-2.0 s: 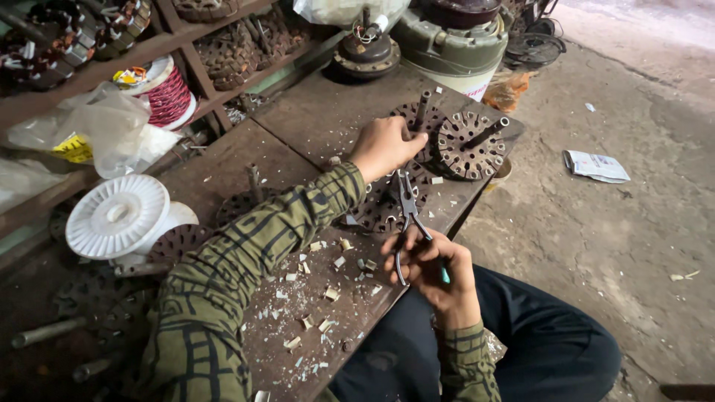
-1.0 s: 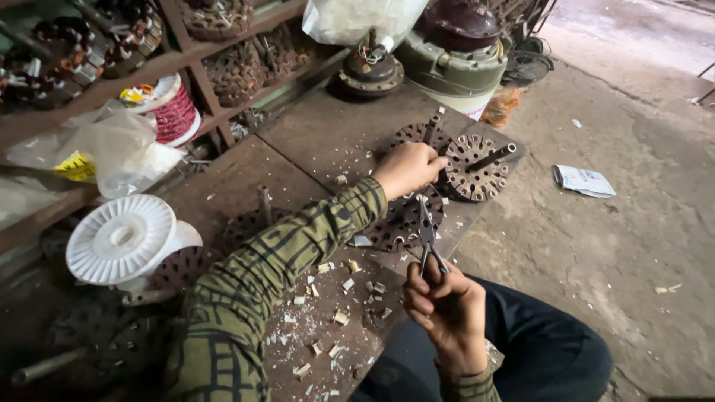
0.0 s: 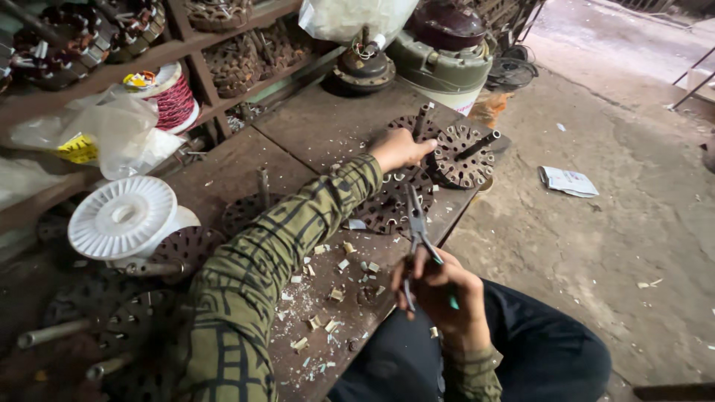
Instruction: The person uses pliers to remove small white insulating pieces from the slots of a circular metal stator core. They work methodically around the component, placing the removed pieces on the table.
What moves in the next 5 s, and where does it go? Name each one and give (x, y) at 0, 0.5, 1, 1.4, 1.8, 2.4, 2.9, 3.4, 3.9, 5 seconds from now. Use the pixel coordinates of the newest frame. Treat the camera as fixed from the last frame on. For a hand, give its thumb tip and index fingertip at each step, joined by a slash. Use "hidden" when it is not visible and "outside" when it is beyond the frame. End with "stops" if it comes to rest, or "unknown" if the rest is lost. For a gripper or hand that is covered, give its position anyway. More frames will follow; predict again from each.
needle-nose pliers with green grip: (418, 227) (415, 206) (438, 220) (681, 320) (458, 242) (453, 226) (456, 218) (456, 215) (545, 241) (446, 202)
dark round slotted stator core with shaft: (393, 202) (396, 203) (406, 201) stops
left hand: (433, 145)/(410, 162) (432, 146)/(415, 163) (458, 151)/(442, 151) (472, 159)/(451, 163) (449, 162)/(437, 172) (451, 163)/(437, 160) (453, 163)/(440, 167) (454, 167)/(449, 167) (453, 162)/(444, 166) (451, 153)/(441, 155)
right hand: (436, 274)/(418, 270) (430, 246)/(424, 245) (429, 242)/(428, 236) (598, 298)/(629, 292) (463, 275)/(459, 262) (453, 248)/(456, 238) (465, 246)/(460, 236) (472, 243)/(462, 243) (537, 270)/(526, 261) (456, 214)/(456, 233)

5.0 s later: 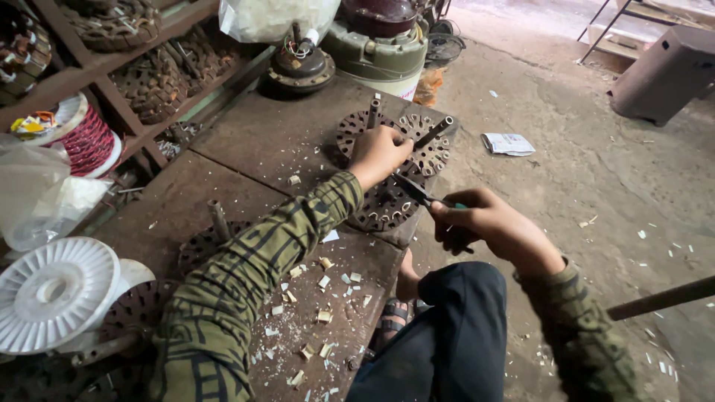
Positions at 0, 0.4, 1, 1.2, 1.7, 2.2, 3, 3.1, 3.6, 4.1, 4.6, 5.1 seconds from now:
needle-nose pliers with green grip: (422, 197) (440, 229) (431, 214) (437, 200) (441, 189) (451, 216) (445, 212) (440, 205) (440, 188) (618, 215) (445, 201) (439, 186)
dark round slotted stator core with shaft: (383, 198) (384, 198) (387, 200) (392, 194) (395, 195) (393, 197) (399, 193) stops
small white insulating piece: hidden hidden (402, 172) (402, 172) (411, 172) (421, 177) hidden hidden hidden hidden hidden hidden
left hand: (413, 141)/(403, 145) (406, 135)/(394, 146) (391, 161)/(392, 157) (403, 153)/(388, 169) (410, 150)/(400, 167) (405, 148)/(403, 151) (415, 142)/(405, 151) (414, 143)/(404, 153) (417, 144)/(405, 152) (415, 142)/(398, 156) (419, 139)/(401, 148) (420, 141)/(406, 148)
right hand: (435, 207)/(438, 226) (451, 239)/(450, 262) (440, 227)/(439, 235) (448, 213)/(447, 229) (464, 187)/(460, 211) (471, 226)/(465, 249) (460, 229)/(453, 232) (452, 219)/(448, 224) (455, 192)/(462, 215) (598, 236)/(573, 252) (459, 209)/(450, 225) (458, 186)/(462, 209)

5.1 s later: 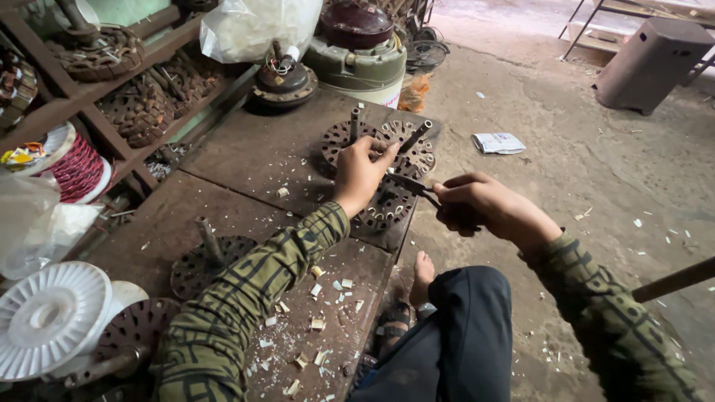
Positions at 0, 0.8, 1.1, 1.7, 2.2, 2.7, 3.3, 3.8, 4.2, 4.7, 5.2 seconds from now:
needle-nose pliers with green grip: (417, 188) (446, 250) (409, 245) (415, 240) (429, 251) (396, 248) (398, 241) (567, 341) (388, 277) (370, 271) (385, 264)
dark round slotted stator core with shaft: (384, 197) (376, 202) (379, 201) (381, 204) (372, 201) (367, 202) (369, 201) (367, 206) (359, 204) (347, 211) (344, 207)
left hand: (397, 145)/(385, 153) (411, 172)/(396, 173) (416, 180)/(403, 177) (413, 187)/(403, 179) (396, 193)/(398, 170) (396, 192)/(399, 177) (395, 191)/(399, 177) (396, 189)/(394, 170) (378, 181)/(371, 169) (372, 190)/(363, 172) (370, 193)/(359, 176)
right hand: (435, 187)/(440, 209) (459, 262)/(441, 267) (420, 260)/(408, 263) (415, 255)/(421, 260) (420, 264)/(419, 269) (413, 259)/(399, 279) (415, 251)/(414, 277) (540, 335)/(529, 326) (400, 315)/(389, 310) (384, 299)/(377, 297) (396, 295)/(387, 291)

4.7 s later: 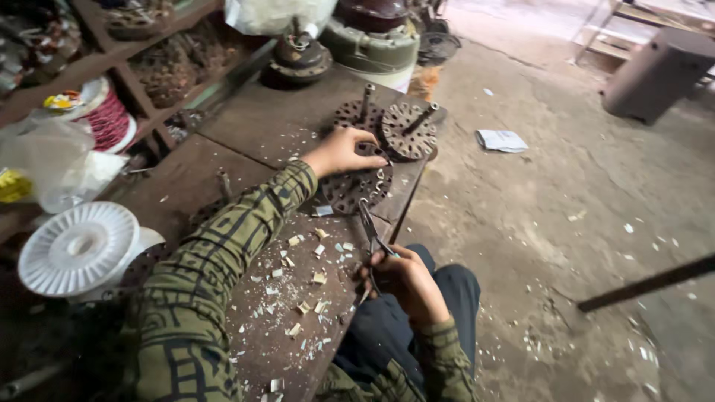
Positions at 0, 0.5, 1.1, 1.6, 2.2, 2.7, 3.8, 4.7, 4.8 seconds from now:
needle-nose pliers with green grip: (372, 236) (387, 232) (396, 237) (417, 248) (417, 237) (405, 233) (410, 207) (426, 228) (431, 229)
dark round slotted stator core with shaft: (355, 181) (353, 176) (395, 177) (394, 179) (392, 181) (392, 178) (382, 176) (395, 172) (396, 174)
left hand: (381, 163)/(374, 146) (379, 164)/(371, 148) (422, 166)/(418, 141) (421, 164)/(414, 143) (419, 167)/(413, 143) (419, 165)/(412, 140) (407, 154)/(396, 141) (426, 161)/(417, 143) (427, 162)/(419, 144)
right hand: (383, 262)/(377, 260) (395, 261)/(386, 258) (392, 270)/(392, 262) (413, 283)/(404, 265) (427, 273)/(417, 265) (405, 265)/(407, 261) (422, 232)/(423, 227) (436, 267)/(420, 255) (438, 261)/(427, 251)

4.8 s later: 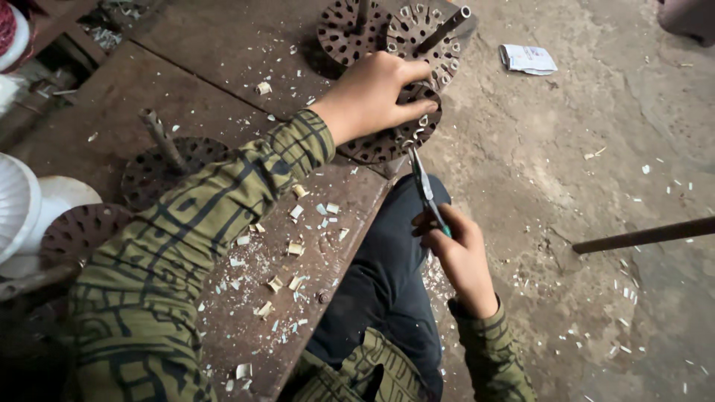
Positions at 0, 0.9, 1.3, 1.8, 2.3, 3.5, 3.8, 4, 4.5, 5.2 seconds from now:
needle-nose pliers with green grip: (426, 192) (426, 173) (435, 170) (421, 170) (421, 178) (440, 156) (444, 151) (446, 150) (454, 150) (429, 124)
dark round slotted stator core with shaft: (390, 118) (387, 115) (388, 114) (383, 117) (393, 113) (386, 113) (386, 114) (383, 115) (391, 110) (381, 79)
left hand: (432, 105)/(425, 77) (433, 100)/(427, 75) (431, 93)/(432, 62) (432, 100)/(427, 73) (442, 101)/(435, 75) (431, 88)/(417, 69) (429, 86)/(411, 73) (429, 84)/(414, 70) (438, 86)/(431, 61) (431, 76)/(433, 49)
right hand: (428, 232)/(417, 218) (437, 210)/(443, 199) (450, 204)/(437, 201) (435, 202)/(429, 191) (424, 213)/(415, 207) (460, 189)/(455, 174) (465, 181)/(456, 170) (475, 180)/(465, 178) (473, 173)/(460, 165) (447, 158)/(448, 150)

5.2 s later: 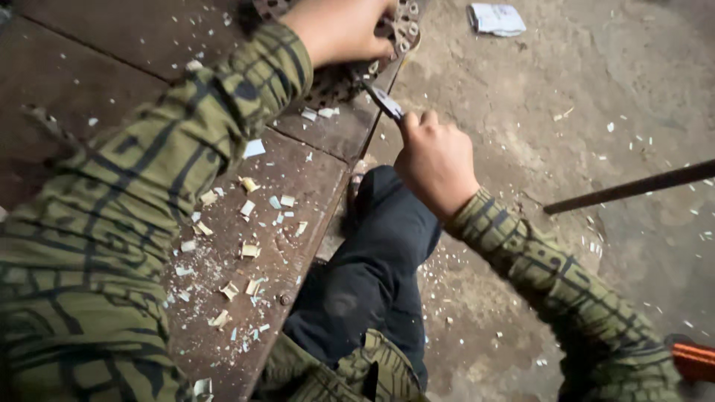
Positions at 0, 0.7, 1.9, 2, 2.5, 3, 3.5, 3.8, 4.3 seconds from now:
needle-nose pliers with green grip: (390, 108) (390, 109) (389, 125) (391, 126) (390, 124) (385, 131) (390, 120) (379, 106) (393, 131)
dark round slotted stator core with shaft: (334, 60) (336, 77) (337, 70) (335, 69) (337, 70) (335, 70) (336, 71) (339, 69) (354, 67)
left hand: (389, 53)/(388, 21) (388, 58)/(382, 25) (387, 58)/(389, 27) (385, 57)/(388, 27) (387, 57)/(379, 26) (386, 59)/(382, 26) (387, 61)/(385, 29) (391, 57)/(388, 29) (403, 65)/(394, 36)
right hand: (413, 145)/(413, 136) (417, 141)/(421, 136) (402, 165)/(398, 161) (406, 163)/(399, 158) (405, 167)/(391, 163) (402, 170)/(387, 169) (406, 150)/(401, 147) (403, 137)/(411, 141) (407, 176)/(393, 168)

